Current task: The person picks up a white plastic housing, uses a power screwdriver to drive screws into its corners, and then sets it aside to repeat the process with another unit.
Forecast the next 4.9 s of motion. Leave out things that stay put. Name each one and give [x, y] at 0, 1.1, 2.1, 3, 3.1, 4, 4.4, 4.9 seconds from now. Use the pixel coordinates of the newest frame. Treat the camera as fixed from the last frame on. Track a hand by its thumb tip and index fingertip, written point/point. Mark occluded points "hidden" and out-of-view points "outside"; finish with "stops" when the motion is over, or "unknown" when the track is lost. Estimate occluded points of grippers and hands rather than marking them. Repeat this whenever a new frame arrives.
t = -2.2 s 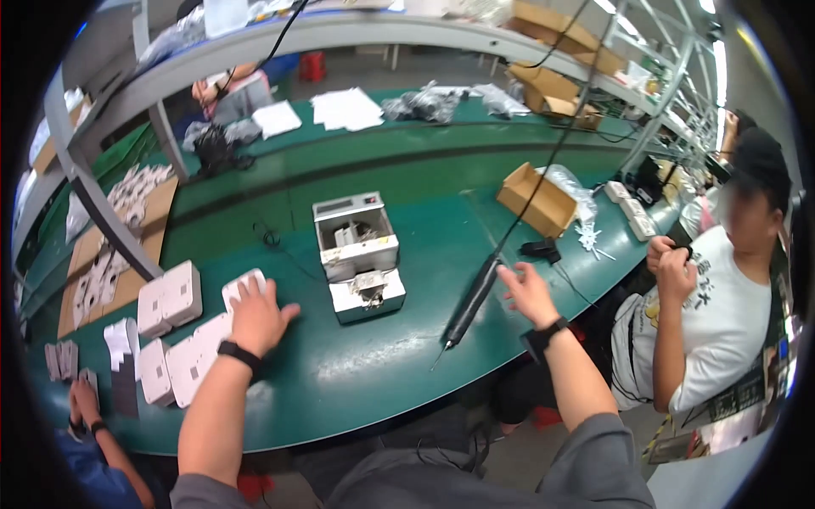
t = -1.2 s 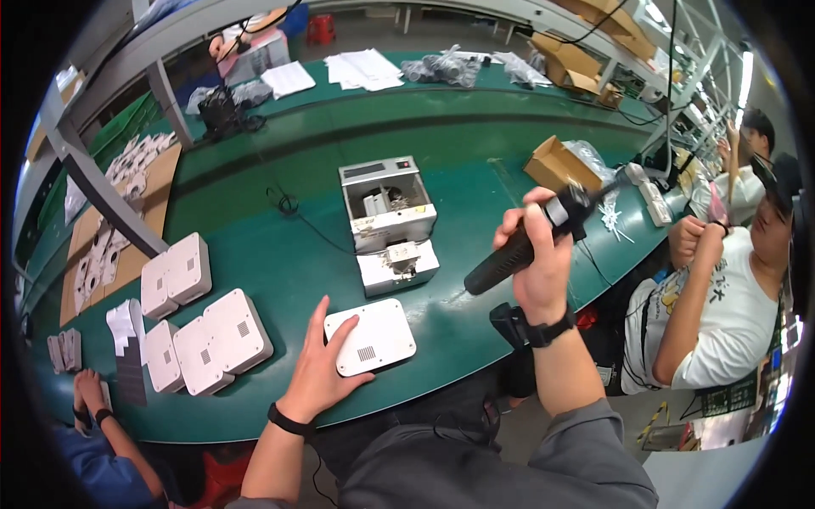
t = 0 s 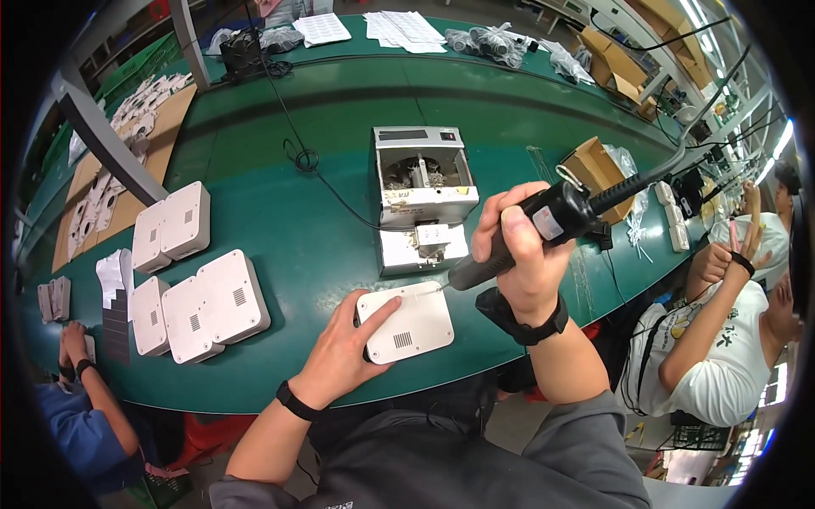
black power screwdriver: [522, 235] [544, 188] [500, 243] [506, 239] [505, 240] [528, 264] stops
right hand: [508, 216]/[506, 204] [509, 165]/[511, 158] [479, 223]/[482, 215] [496, 221]/[502, 217] [504, 229]/[515, 217] [328, 417]/[331, 385] [328, 410]/[329, 380] [329, 402]/[331, 366]

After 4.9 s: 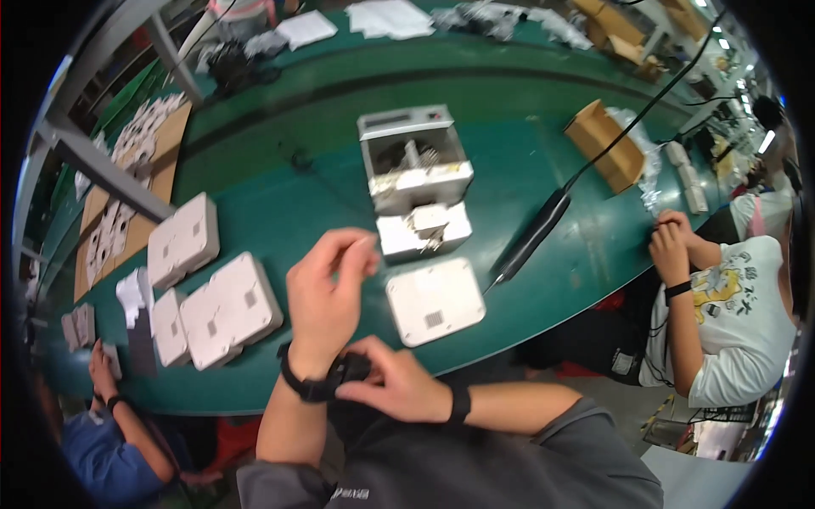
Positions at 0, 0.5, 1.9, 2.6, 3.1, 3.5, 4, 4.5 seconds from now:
black power screwdriver: [532, 237] [532, 237] hidden [523, 229] [552, 223] [510, 164] [481, 213] [430, 236]
left hand: [358, 238]/[371, 242] [310, 230]/[335, 232] [502, 366]/[498, 322] [423, 351]/[417, 284] [423, 343]/[424, 284] [422, 342]/[427, 282] [423, 341]/[425, 280] [423, 343]/[423, 287]
right hand: [343, 391]/[344, 356] [346, 385]/[348, 349] [589, 212]/[553, 208] [521, 194]/[534, 200] [542, 208]/[552, 195] [489, 146]/[499, 128] [455, 201]/[466, 173] [413, 238]/[430, 205]

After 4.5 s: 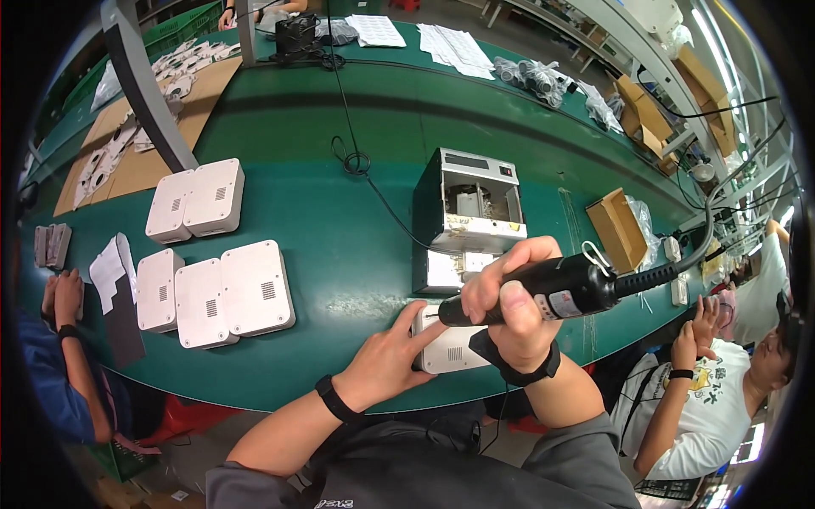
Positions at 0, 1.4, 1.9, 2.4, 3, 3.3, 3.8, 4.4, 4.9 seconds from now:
black power screwdriver: [528, 291] [584, 292] [575, 309] [566, 326] [593, 253] [565, 255] [565, 338] [548, 360] [574, 249]
white plastic housing: [452, 340] [435, 328] [437, 327] [437, 326] [438, 327] [439, 328] [441, 329] [441, 328] [456, 330]
left hand: [429, 375]/[446, 324] [401, 363]/[427, 306] [401, 364]/[426, 307] [401, 365]/[429, 308] [404, 364]/[429, 309] [405, 365]/[430, 310] [412, 362]/[437, 306] [415, 365]/[437, 309] [427, 364]/[450, 308]
right hand: [509, 289]/[517, 261] [575, 267]/[575, 252] [560, 298]/[561, 279] [553, 318]/[556, 302] [579, 232]/[580, 218] [557, 231]/[555, 220] [560, 338]/[556, 308] [525, 361]/[532, 329] [571, 224]/[570, 213]

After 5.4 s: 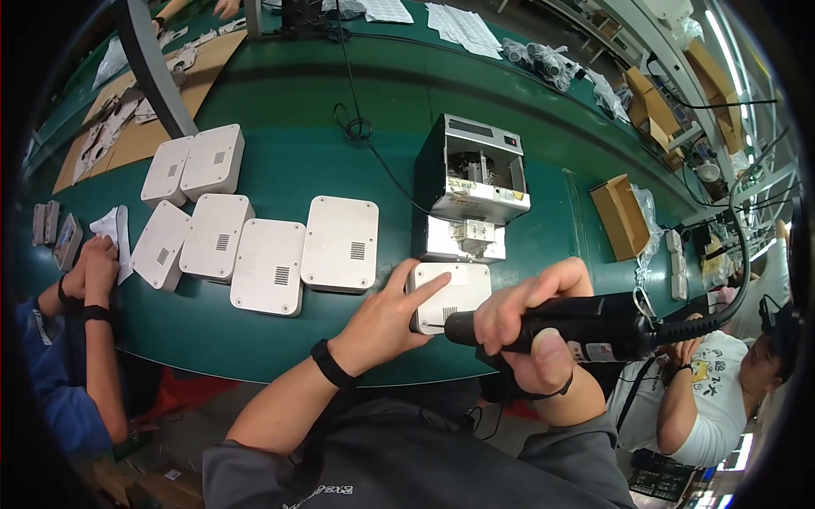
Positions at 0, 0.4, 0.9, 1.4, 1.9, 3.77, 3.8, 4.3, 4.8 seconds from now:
black power screwdriver: [550, 328] [527, 338] [538, 302] [574, 303] [569, 262] [578, 353] [578, 353] [575, 353] [590, 371]
white plastic housing: [451, 296] [452, 298] hidden hidden hidden [469, 299] [469, 299] [466, 300] [504, 325]
left hand: [426, 335]/[452, 276] [428, 341]/[451, 281] [433, 322]/[440, 277] [413, 319]/[434, 259] [406, 284]/[425, 226] [405, 355]/[431, 290] [405, 355]/[431, 290] [415, 353]/[435, 290] [481, 326]/[478, 329]
right hand: [549, 341]/[544, 289] [493, 352]/[508, 302] [485, 313]/[517, 274] [564, 301]/[577, 304] [557, 269]/[562, 265] [551, 337]/[567, 330] [550, 338]/[567, 330] [543, 339]/[566, 329] [566, 362]/[578, 353]

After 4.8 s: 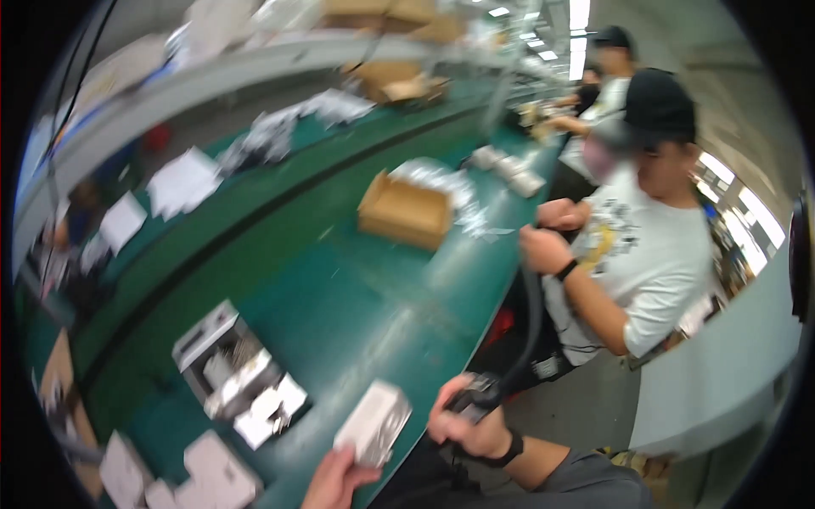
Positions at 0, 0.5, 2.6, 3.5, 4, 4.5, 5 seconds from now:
black power screwdriver: [469, 405] [438, 418] [326, 389] [278, 384] [282, 404] [294, 465] [297, 436]
white plastic housing: [373, 424] [457, 312] stops
white plastic housing: [222, 471] [222, 471] [310, 460] [309, 459] stops
left hand: [351, 445]/[365, 436] [367, 476]/[363, 457] [329, 488]/[291, 445] unknown
right hand: [436, 420]/[441, 403] [416, 432]/[418, 415] [304, 393]/[308, 371] [250, 379]/[254, 362] [262, 399]/[262, 380] [292, 477]/[281, 431] [280, 446]/[280, 408]

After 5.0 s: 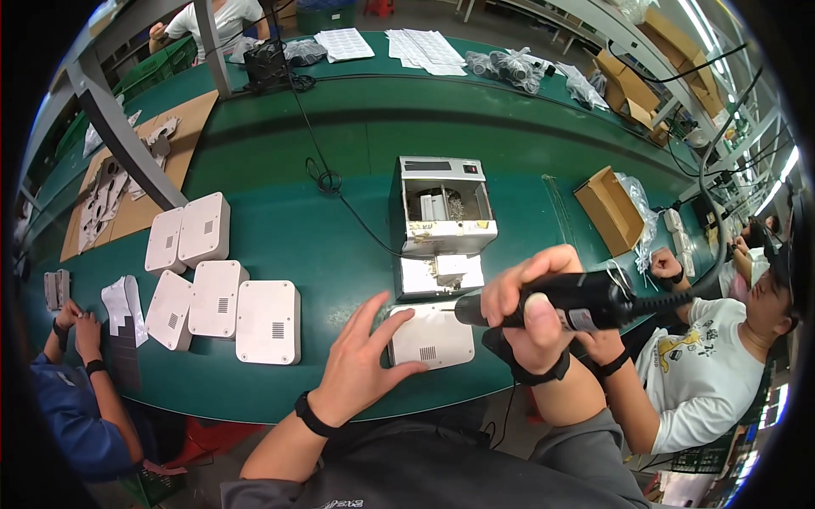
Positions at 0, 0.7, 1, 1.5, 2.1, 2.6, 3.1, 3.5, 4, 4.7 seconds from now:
black power screwdriver: [542, 303] [515, 274] [509, 272] [538, 246] [508, 281] [492, 285] [553, 252] [554, 281] [559, 332] [540, 328]
white plastic housing: [432, 336] [431, 336] [430, 337] [450, 333] [453, 331] [452, 332] [431, 339] [420, 330] stops
left hand: [419, 365]/[414, 319] [408, 376]/[423, 319] [407, 376]/[423, 320] [424, 369]/[444, 315] [428, 368]/[446, 314] [428, 367]/[449, 317] [408, 372]/[426, 323] [394, 364]/[411, 312] stops
right hand: [532, 302]/[530, 271] [500, 271]/[502, 251] [493, 266]/[498, 250] [525, 224]/[527, 210] [488, 278]/[492, 254] [461, 280]/[474, 260] [545, 229]/[542, 218] [546, 263]/[541, 248] [556, 330]/[553, 303] [521, 325]/[526, 303]

